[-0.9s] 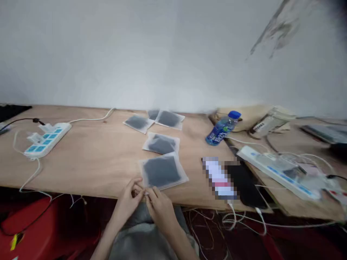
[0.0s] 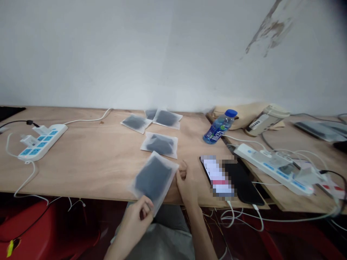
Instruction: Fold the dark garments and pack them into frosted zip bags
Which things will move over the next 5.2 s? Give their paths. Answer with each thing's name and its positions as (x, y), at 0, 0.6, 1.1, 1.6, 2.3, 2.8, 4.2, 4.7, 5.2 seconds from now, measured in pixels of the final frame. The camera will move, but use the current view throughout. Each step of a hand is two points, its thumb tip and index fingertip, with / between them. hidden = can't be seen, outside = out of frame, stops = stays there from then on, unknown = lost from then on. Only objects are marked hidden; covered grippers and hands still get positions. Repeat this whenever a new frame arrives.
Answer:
frosted zip bag: (154, 182) (156, 183) (150, 185) (109, 167) (102, 165) stops
navy garment: (153, 180) (155, 181) (150, 184) (165, 176) (134, 174) (141, 175) (156, 174) (157, 166) (156, 178)
left hand: (151, 209)/(152, 207) (139, 174)/(141, 174) (136, 177)/(136, 179) (94, 168)/(89, 166) (130, 177)/(121, 163) (126, 176)/(124, 165) (109, 171)/(108, 164) (127, 150)/(128, 151) (112, 187)/(117, 191)
right hand: (178, 168)/(182, 161) (171, 184)/(169, 183) (155, 184)/(160, 191) (174, 174)/(175, 178) (153, 180)/(148, 173) (165, 173)/(163, 168) (191, 169)/(191, 167) (189, 152)/(189, 153) (199, 198)/(196, 188)

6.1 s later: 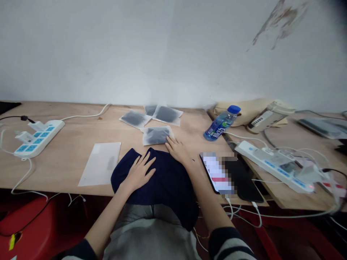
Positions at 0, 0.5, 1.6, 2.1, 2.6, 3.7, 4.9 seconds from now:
navy garment: (158, 181) (157, 177) (157, 172) (156, 174) (157, 166) (153, 163) (152, 162)
left hand: (154, 169)/(156, 157) (154, 163)/(156, 152) (127, 193)/(129, 181) (118, 196)/(121, 194) (127, 154)/(128, 154) (147, 166)/(146, 153) (146, 165)/(145, 153)
right hand: (167, 144)/(166, 137) (181, 149)/(183, 148) (196, 182)/(192, 176) (199, 203)/(195, 199) (193, 152)/(191, 151) (175, 158)/(174, 158) (179, 153)/(177, 154)

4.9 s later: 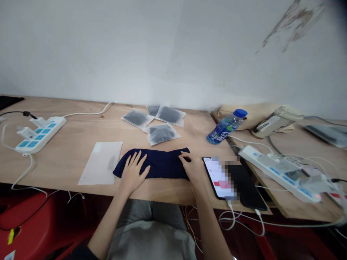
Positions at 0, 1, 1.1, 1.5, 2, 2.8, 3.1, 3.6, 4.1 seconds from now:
navy garment: (154, 164) (154, 163) (154, 163) (155, 164) (155, 164) (134, 166) stops
right hand: (182, 155)/(179, 156) (182, 154)/(179, 154) (183, 152)/(180, 152) (185, 151)/(184, 145) (177, 150)/(179, 151) (159, 170)/(162, 170) (153, 179)/(157, 179) (154, 184)/(160, 182) (154, 192)/(159, 187)

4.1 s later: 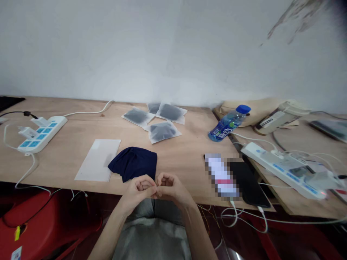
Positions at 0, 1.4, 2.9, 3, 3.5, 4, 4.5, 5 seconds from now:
frosted zip bag: (98, 160) (98, 160) (98, 160) (98, 160) (101, 162) (100, 162) (131, 152) (148, 154)
navy garment: (133, 162) (133, 162) (161, 170) (161, 170) (160, 171) (159, 172) (161, 178) (154, 183)
left hand: (158, 187)/(156, 188) (154, 177)/(153, 181) (154, 166)/(155, 157) (157, 164)/(161, 159) (125, 162)/(118, 157) (115, 169)/(114, 170) (126, 164)/(129, 160) (136, 171)/(145, 161)
right hand: (156, 190)/(160, 185) (157, 177)/(161, 177) (155, 190)/(150, 177) (155, 194)/(151, 179) (164, 172)/(169, 167) (161, 172)/(165, 170) (165, 177)/(166, 168) (158, 180)/(151, 170)

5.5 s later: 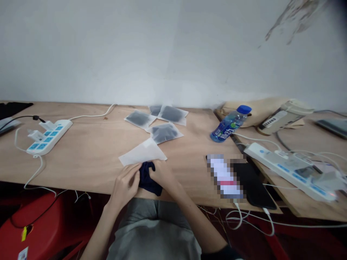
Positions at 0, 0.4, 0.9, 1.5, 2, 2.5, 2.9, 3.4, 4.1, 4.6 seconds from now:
frosted zip bag: (143, 153) (143, 151) (140, 151) (143, 153) (140, 154) (138, 156) (147, 157) (148, 157) (153, 159) (153, 161)
navy garment: (149, 178) (149, 178) (153, 176) (152, 175) (150, 171) (146, 168) (148, 160) (147, 156) (153, 158) (153, 160)
left hand: (138, 173)/(143, 163) (135, 168)/(138, 164) (139, 166)/(142, 160) (141, 168)/(145, 166) (147, 185)/(145, 164) (138, 175)/(138, 166) (138, 170)/(141, 171) (144, 174)/(142, 165) (147, 170)/(150, 171) (152, 167)/(152, 153)
right hand: (152, 167)/(149, 165) (150, 168)/(147, 163) (161, 166)/(163, 163) (154, 160)/(161, 158) (163, 169)/(163, 156) (157, 169)/(152, 158) (161, 166)/(158, 160) (174, 174)/(166, 163) (180, 169)/(172, 166) (165, 164)/(161, 153)

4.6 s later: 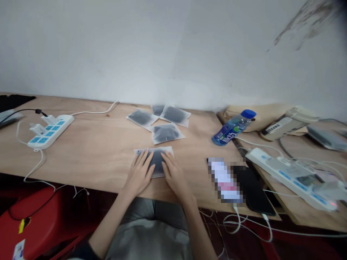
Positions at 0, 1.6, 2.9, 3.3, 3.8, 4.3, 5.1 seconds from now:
frosted zip bag: (155, 162) (103, 152) stops
navy garment: (155, 161) (103, 152) stops
frosted zip bag: (167, 133) (162, 164) (154, 183) (169, 170) (161, 160) (157, 168) (138, 161)
navy garment: (166, 133) (162, 164) (154, 183) (168, 171) (161, 161) (158, 169) (176, 164)
left hand: (152, 168)/(153, 154) (144, 170)/(144, 174) (163, 150)/(164, 153) (152, 153)/(152, 157) (143, 151)/(148, 151) (136, 162)/(137, 152) (126, 157)/(123, 156)

